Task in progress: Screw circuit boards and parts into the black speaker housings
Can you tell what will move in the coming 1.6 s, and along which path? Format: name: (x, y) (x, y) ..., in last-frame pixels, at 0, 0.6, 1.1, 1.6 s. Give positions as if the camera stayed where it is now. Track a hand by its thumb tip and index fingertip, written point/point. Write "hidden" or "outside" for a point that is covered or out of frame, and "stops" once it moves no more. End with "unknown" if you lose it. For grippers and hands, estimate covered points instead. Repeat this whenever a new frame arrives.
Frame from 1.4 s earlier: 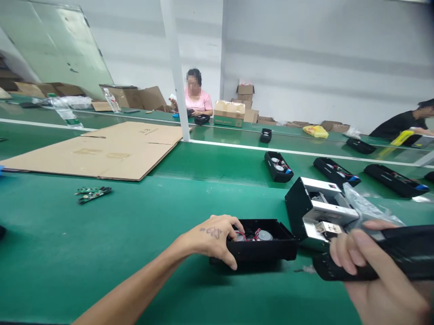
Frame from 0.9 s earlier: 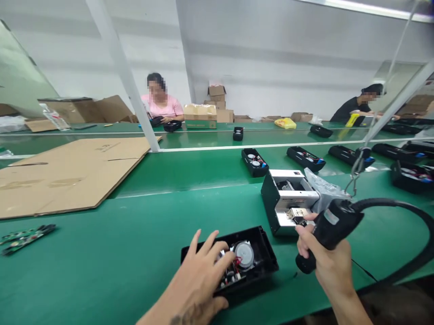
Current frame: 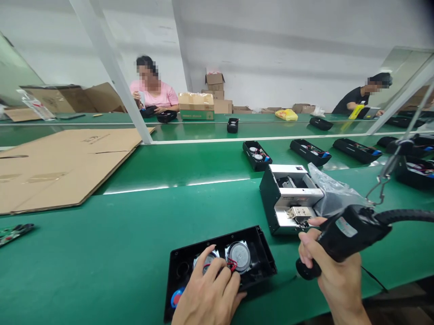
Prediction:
black electric screwdriver: (341, 238) (366, 182) (383, 259) (332, 249)
left hand: (243, 281)/(237, 284) (243, 281)/(235, 287) (249, 282)/(235, 288) (252, 283)/(235, 289)
right hand: (303, 233)/(311, 225) (317, 179)/(333, 182) (330, 245)/(334, 230) (275, 246)/(282, 235)

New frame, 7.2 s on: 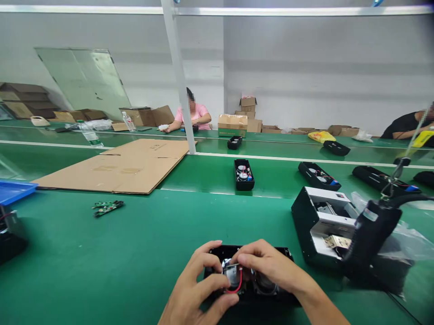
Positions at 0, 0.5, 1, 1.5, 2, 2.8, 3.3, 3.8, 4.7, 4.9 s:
black speaker housing: (250, 275) (251, 272) (251, 274) (254, 277) (252, 275) (253, 274) (254, 278) (248, 266) (252, 259) (251, 258)
green circuit board: (235, 265) (262, 269) hidden hidden hidden hidden hidden hidden hidden hidden
left hand: (231, 291)/(230, 286) (237, 291)/(233, 289) (223, 284)/(230, 277) (227, 320)/(233, 286) (216, 280)/(229, 287) (225, 303)/(232, 288) (229, 300)/(235, 296) (233, 290)/(226, 273) (237, 285)/(228, 274) (236, 284)/(227, 271)
right hand: (235, 260)/(234, 274) (259, 270)/(254, 264) (261, 287)/(243, 295) (254, 298)/(236, 310) (256, 291)/(241, 299) (258, 295)/(241, 299) (258, 305)/(238, 299) (245, 282)/(246, 273) (237, 277)/(238, 270) (237, 282)/(244, 269)

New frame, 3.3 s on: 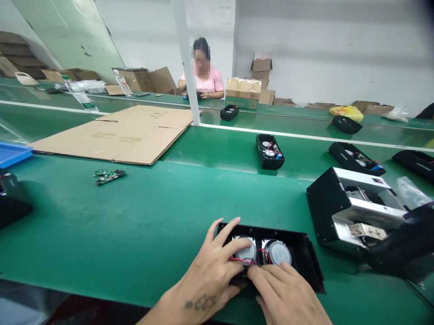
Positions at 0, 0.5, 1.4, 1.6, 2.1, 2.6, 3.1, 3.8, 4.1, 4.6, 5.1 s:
black electric screwdriver: (406, 244) (406, 244) (406, 244) (406, 244) (406, 244) (406, 244) outside hidden outside hidden hidden
black speaker housing: (266, 258) (262, 248) (266, 241) (265, 241) (265, 241) (266, 238) (264, 236) (257, 232) (258, 244) (265, 259) (264, 260)
left hand: (238, 276)/(245, 273) (245, 271)/(236, 253) (249, 266)/(238, 254) (248, 266)/(237, 251) (253, 267)/(240, 253) (251, 258)/(242, 246) (249, 253)/(242, 243) (246, 250)/(236, 239) (239, 279)/(235, 265) (246, 288)/(237, 276) (246, 288)/(241, 275)
right hand: (271, 285)/(249, 278) (257, 263)/(259, 255) (249, 257)/(249, 250) (248, 262)/(256, 250) (249, 256)/(253, 250) outside (389, 230)/(392, 224) outside (428, 204)/outside outside (325, 276)/(342, 261)

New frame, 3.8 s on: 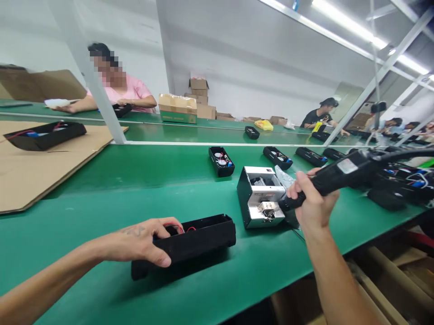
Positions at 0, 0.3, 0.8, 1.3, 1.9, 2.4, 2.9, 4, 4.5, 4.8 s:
black electric screwdriver: (329, 179) (300, 179) (250, 252) (203, 249) (238, 241) (249, 246) (257, 249) (232, 230) (315, 181) (303, 177)
black speaker housing: (184, 244) (193, 255) (197, 266) (196, 269) (195, 264) (194, 263) (190, 264) (195, 266) (194, 259) (193, 259)
left hand: (169, 267)/(162, 261) (171, 304)/(167, 291) (177, 309)/(166, 302) (177, 309)/(172, 298) (177, 307)/(170, 297) (177, 307)/(167, 299) (178, 305)/(173, 292) (177, 309)/(170, 297) (177, 297)/(170, 291) (170, 298)/(170, 292)
right hand: (296, 173)/(309, 178) (272, 181)/(283, 183) (266, 237)/(275, 221) (184, 253)/(197, 236) (224, 239)/(232, 230) unknown

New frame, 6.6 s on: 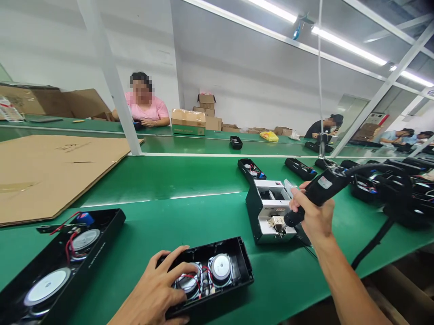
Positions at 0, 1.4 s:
black electric screwdriver: (317, 192) (302, 217)
right hand: (292, 189)/(301, 190) (284, 215)/(290, 211)

